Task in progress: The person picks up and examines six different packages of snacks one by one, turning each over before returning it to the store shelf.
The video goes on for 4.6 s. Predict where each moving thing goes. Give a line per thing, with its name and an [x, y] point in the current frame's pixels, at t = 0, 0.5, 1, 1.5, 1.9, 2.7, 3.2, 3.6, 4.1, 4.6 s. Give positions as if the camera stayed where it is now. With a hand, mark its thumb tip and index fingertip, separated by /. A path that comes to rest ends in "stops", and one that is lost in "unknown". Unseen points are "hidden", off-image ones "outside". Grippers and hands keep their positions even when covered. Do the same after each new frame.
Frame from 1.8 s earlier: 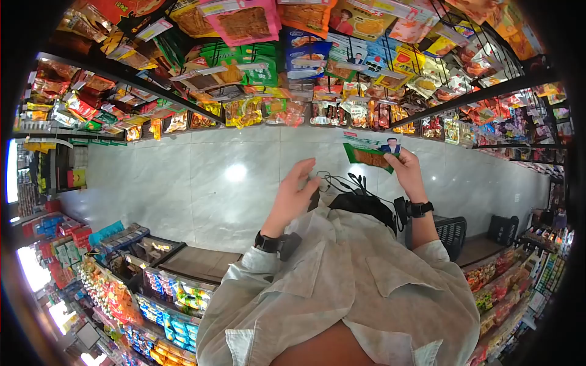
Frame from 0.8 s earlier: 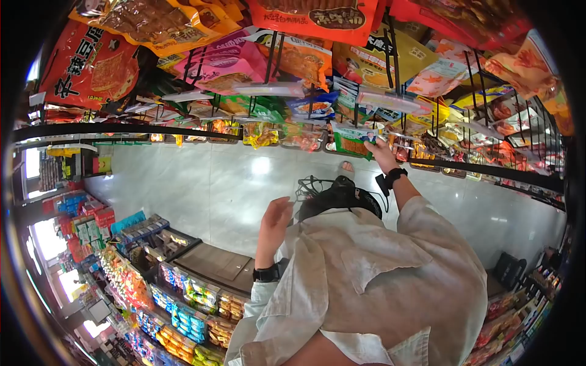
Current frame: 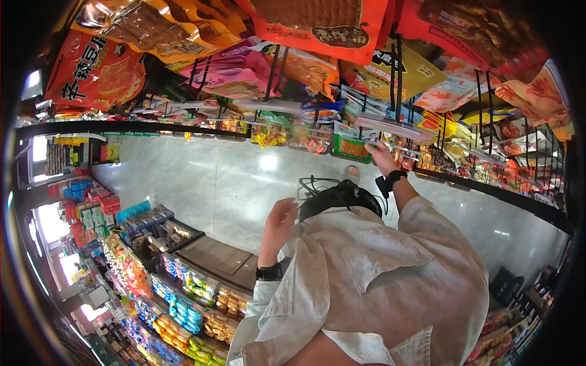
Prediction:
green and white snack packet with a man's portrait: [353, 145] [360, 133] [363, 124] stops
blue kimchi-flavor snack packet: [322, 113] [322, 113] [322, 113] [322, 113] [322, 113] [318, 117] [308, 143] [311, 174] [323, 265] [294, 250]
left hand: [294, 210]/[293, 200] [281, 223]/[281, 214] [265, 245]/[266, 235] [279, 240]/[281, 233] [302, 189]/[301, 182] [305, 122]/[301, 118] [300, 143]/[298, 138] [304, 173]/[301, 168] [293, 253]/[302, 245] [276, 261]/[285, 246]
right hand: [367, 145]/[365, 142] [370, 134]/[371, 133] [376, 186]/[377, 186] [381, 239]/[380, 240] [392, 227]/[389, 227] [358, 269]/[356, 267] [350, 268]/[347, 266] [369, 262]/[366, 260] [348, 286]/[358, 265] [302, 276]/[310, 259]

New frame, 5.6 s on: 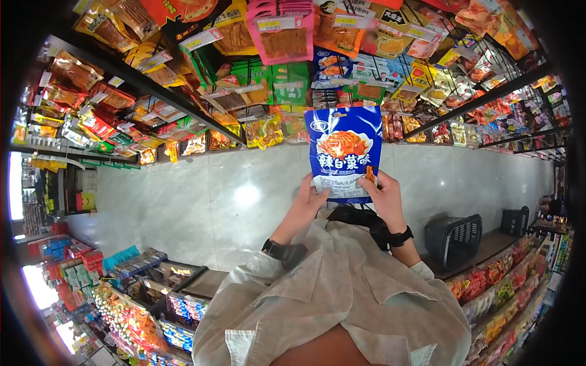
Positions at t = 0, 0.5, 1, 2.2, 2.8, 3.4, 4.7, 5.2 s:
blue kimchi-flavor snack packet: [344, 154] [361, 152] [357, 144] [326, 184] [356, 129] [344, 93] [338, 79] [335, 78]
left hand: [328, 192]/[324, 174] [347, 199]/[338, 182] [364, 178]/[347, 157] [308, 206]/[303, 188] [277, 182]/[277, 173] [290, 150]/[289, 149] [300, 151]/[297, 150] [290, 162]/[288, 160]
right hand: [362, 181]/[362, 176] [387, 175]/[383, 172] [376, 208]/[369, 190] [345, 181]/[341, 171] [368, 132]/[364, 125] [354, 94]/[351, 92] [346, 84]/[343, 75] [353, 126]/[352, 123]

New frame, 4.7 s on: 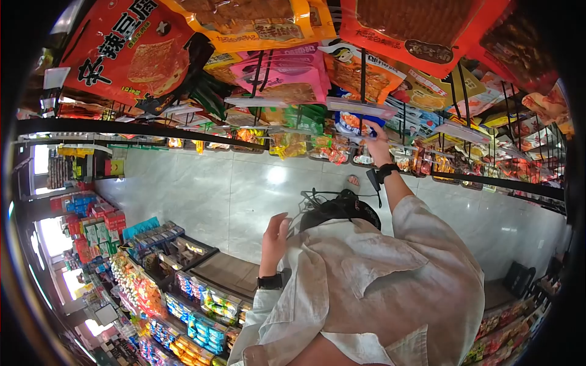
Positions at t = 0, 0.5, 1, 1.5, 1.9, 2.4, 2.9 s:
left hand: [286, 222]/[286, 215] [276, 228]/[277, 221] [267, 246]/[269, 239] [275, 255]/[276, 247] [286, 251]/[286, 243] [291, 204]/[291, 195] [290, 134]/[284, 118]
right hand: [365, 135]/[364, 123] [367, 174]/[368, 168] [371, 240]/[369, 240] [367, 264]/[366, 263] [378, 246]/[376, 244] [378, 248]/[375, 247] [369, 262]/[368, 258]

